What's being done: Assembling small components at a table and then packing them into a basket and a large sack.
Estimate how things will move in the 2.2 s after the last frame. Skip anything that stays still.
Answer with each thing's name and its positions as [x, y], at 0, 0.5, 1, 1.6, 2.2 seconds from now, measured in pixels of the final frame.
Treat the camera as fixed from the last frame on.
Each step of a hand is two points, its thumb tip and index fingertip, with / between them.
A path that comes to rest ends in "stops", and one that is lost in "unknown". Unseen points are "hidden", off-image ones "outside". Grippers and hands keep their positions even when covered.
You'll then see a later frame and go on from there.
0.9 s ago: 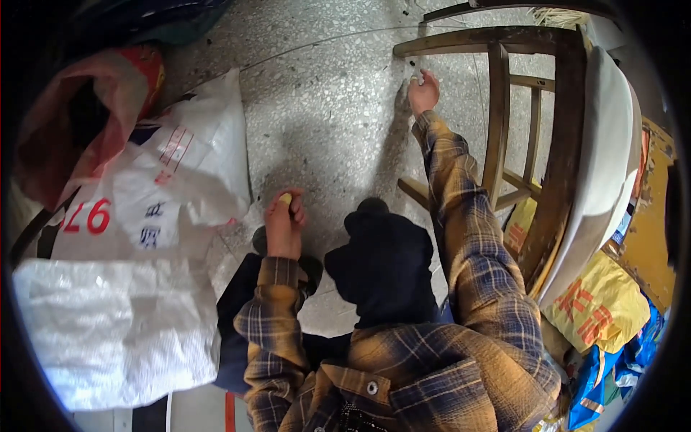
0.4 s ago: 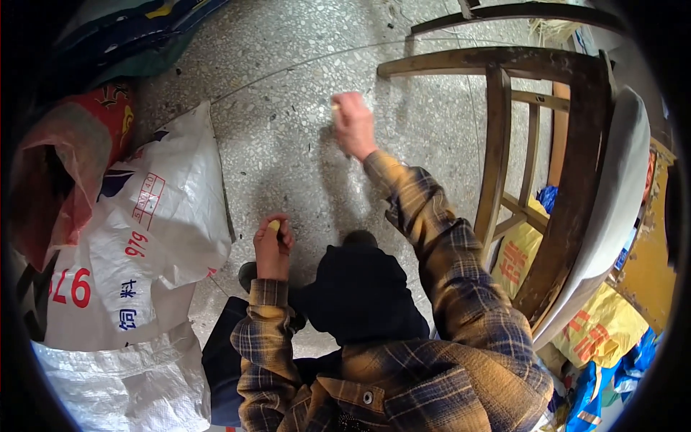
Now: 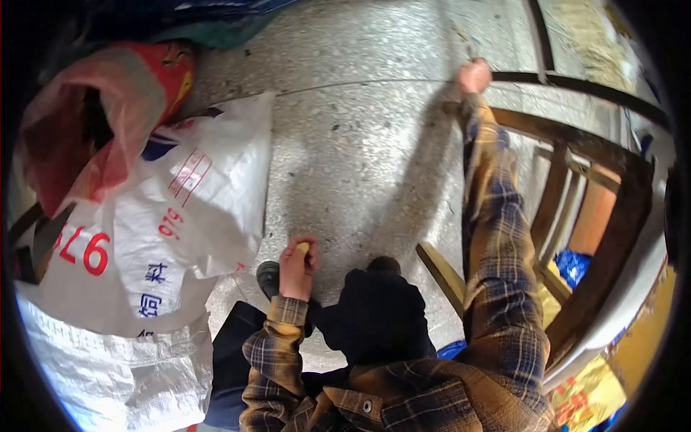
handful of small dark components: [307, 256] [316, 254] [301, 227] [301, 243] [293, 268]
small dark component: [380, 131] [360, 140] [337, 151] hidden hidden
left hand: [301, 243]/[308, 237] [310, 244]/[317, 236] [288, 219]/[297, 209] [289, 231]/[297, 232] [287, 256]/[291, 262]
right hand: [460, 60]/[463, 58] [456, 70]/[458, 71] [330, 164]/[320, 156] [295, 171]/[286, 168] [279, 55]/[271, 48]

